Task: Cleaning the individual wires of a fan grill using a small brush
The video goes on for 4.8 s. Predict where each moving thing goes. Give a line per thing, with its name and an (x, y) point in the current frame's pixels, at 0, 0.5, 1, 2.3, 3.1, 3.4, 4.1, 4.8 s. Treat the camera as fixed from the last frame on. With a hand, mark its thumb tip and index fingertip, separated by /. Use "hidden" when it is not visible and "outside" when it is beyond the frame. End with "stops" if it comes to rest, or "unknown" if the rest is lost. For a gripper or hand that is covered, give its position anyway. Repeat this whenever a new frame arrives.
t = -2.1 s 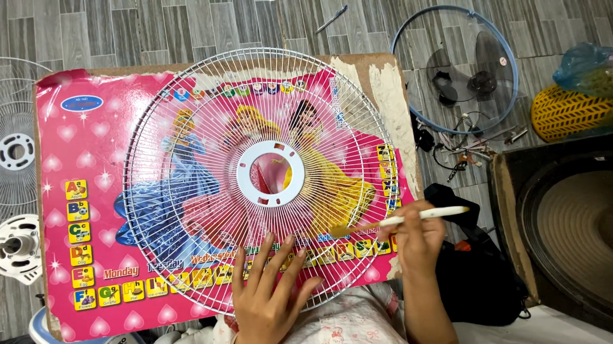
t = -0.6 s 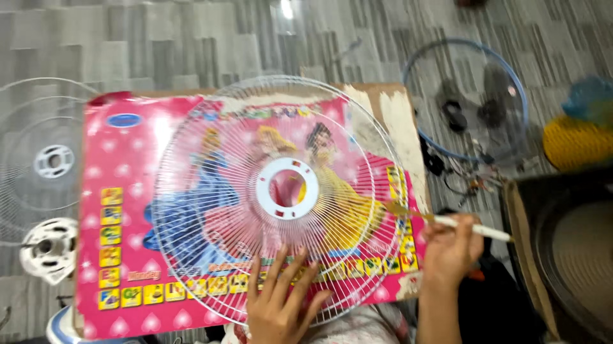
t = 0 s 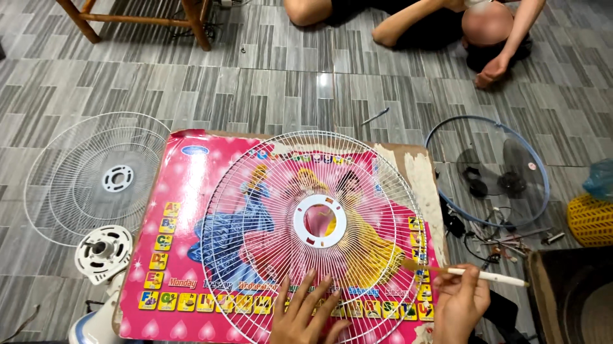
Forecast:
white wire fan grill: (319, 221) (315, 225) (320, 221) (332, 217) stops
small white-handled brush: (465, 273) (480, 279) (433, 272) (468, 292) (427, 302) (422, 304) (445, 287) (438, 281)
left hand: (350, 323)/(338, 293) (323, 330)/(323, 313) (277, 332)/(226, 280) (349, 325)/(345, 316) (344, 319)/(340, 301) stops
right hand: (475, 270)/(459, 269) (480, 281)/(480, 264) (418, 273)/(416, 253) (459, 286)/(451, 288) (421, 297)/(414, 298) (414, 299)/(408, 299) (448, 280)/(467, 282) (448, 276)/(461, 276)

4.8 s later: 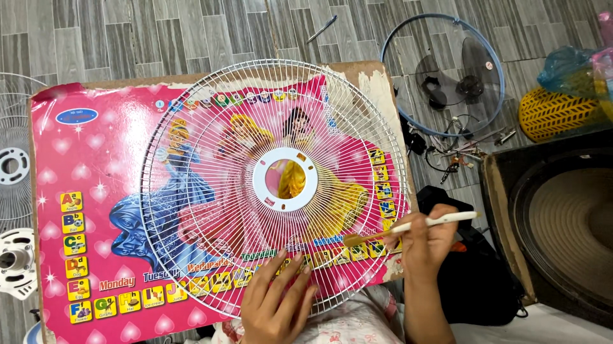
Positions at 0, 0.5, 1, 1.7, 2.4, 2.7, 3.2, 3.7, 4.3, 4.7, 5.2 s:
small white-handled brush: (410, 226) (408, 232) (404, 233) (358, 298) (369, 275) (384, 275) (446, 242) (397, 225) (433, 242) (431, 260) (422, 254)
left hand: (316, 287)/(309, 271) (316, 287)/(309, 271) (316, 287)/(309, 270) (315, 292)/(309, 271) (315, 292)/(309, 274) (315, 291)/(308, 273) (317, 298)/(308, 283) (258, 296)/(209, 267) (297, 297)/(284, 277) (319, 305)/(317, 287) (320, 304)/(316, 287)
right hand: (420, 220)/(433, 216) (413, 220)/(428, 219) (401, 227)/(413, 222) (326, 299)/(336, 298) (356, 275)/(363, 270) (362, 282)/(366, 275) (434, 237)/(435, 231) (382, 227)/(380, 212) (433, 257)/(433, 219) (422, 259)/(405, 253) (413, 255)/(403, 251)

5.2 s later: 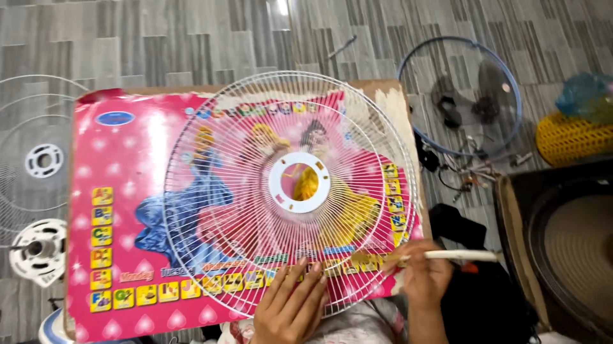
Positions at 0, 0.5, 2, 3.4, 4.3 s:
small white-handled brush: (426, 255) (411, 254) (403, 260) (426, 255) (398, 271)
left hand: (328, 296)/(324, 279) (324, 290)/(323, 274) (278, 299)/(267, 261) (317, 288)/(303, 269) (316, 288)/(303, 269)
right hand: (418, 255)/(409, 252) (396, 254)/(389, 254) (391, 250)/(393, 232) (421, 250)/(414, 251) (386, 267)/(378, 265)

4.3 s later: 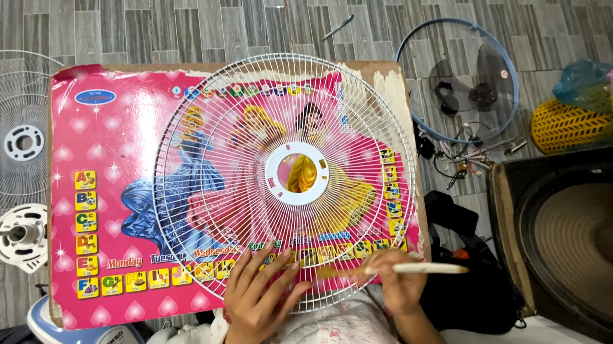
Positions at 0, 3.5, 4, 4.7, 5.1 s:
white wire fan grill: (296, 173) (266, 177) (265, 175) stops
small white-handled brush: (395, 269) (390, 238) (371, 276) (350, 274) (350, 271)
left hand: (310, 284)/(297, 265) (270, 284)/(269, 273) (259, 293)/(257, 268) (249, 290)/(257, 268) (251, 286)/(259, 269)
right hand: (383, 263)/(375, 262) (383, 256)/(377, 256) (349, 270)/(345, 270) (333, 273)/(326, 272) (334, 272)/(327, 268)

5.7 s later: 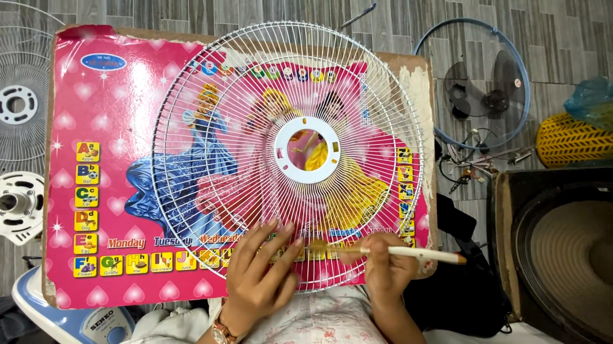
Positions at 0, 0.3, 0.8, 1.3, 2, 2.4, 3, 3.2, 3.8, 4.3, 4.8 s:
white wire fan grill: (306, 149) (307, 150) (304, 147) (297, 151) (295, 149) (292, 158) (291, 159) (292, 160) (290, 156) (303, 151) (303, 155)
small white-handled brush: (387, 250) (406, 244) (399, 243) (407, 246) (412, 226) (397, 234) (398, 242) (398, 244) (428, 236) (393, 236) (431, 266)
left hand: (297, 264)/(301, 239) (309, 267)/(310, 224) (301, 270)/(308, 219) (327, 274)/(315, 241) (336, 265)/(312, 236) (333, 273)/(310, 241) (332, 274)/(310, 244) (333, 277)/(310, 245) (253, 273)/(208, 239) (245, 248)/(200, 200) (332, 278)/(328, 257)
right hand: (378, 245)/(369, 245) (389, 240)/(380, 242) (395, 236)/(385, 238) (395, 237)/(386, 241) (396, 227)/(388, 229) (385, 230)/(377, 229) (397, 231)/(381, 239) (394, 235)/(382, 239) (414, 223)/(410, 209) (370, 235)/(377, 222) (412, 260)/(396, 244)

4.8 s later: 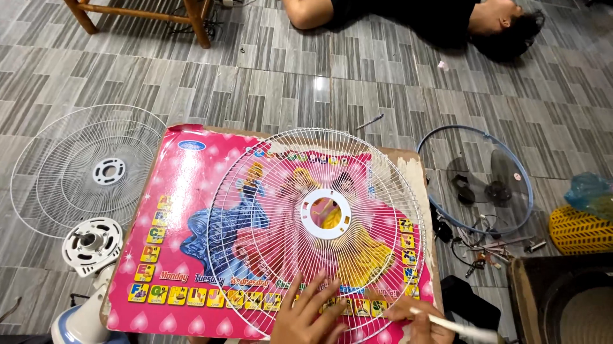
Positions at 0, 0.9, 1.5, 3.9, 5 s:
small white-handled brush: (439, 321) (420, 305) (418, 308) hidden hidden
right hand: (421, 314)/(405, 299) (404, 302)/(389, 301) (393, 305)/(377, 305) unknown

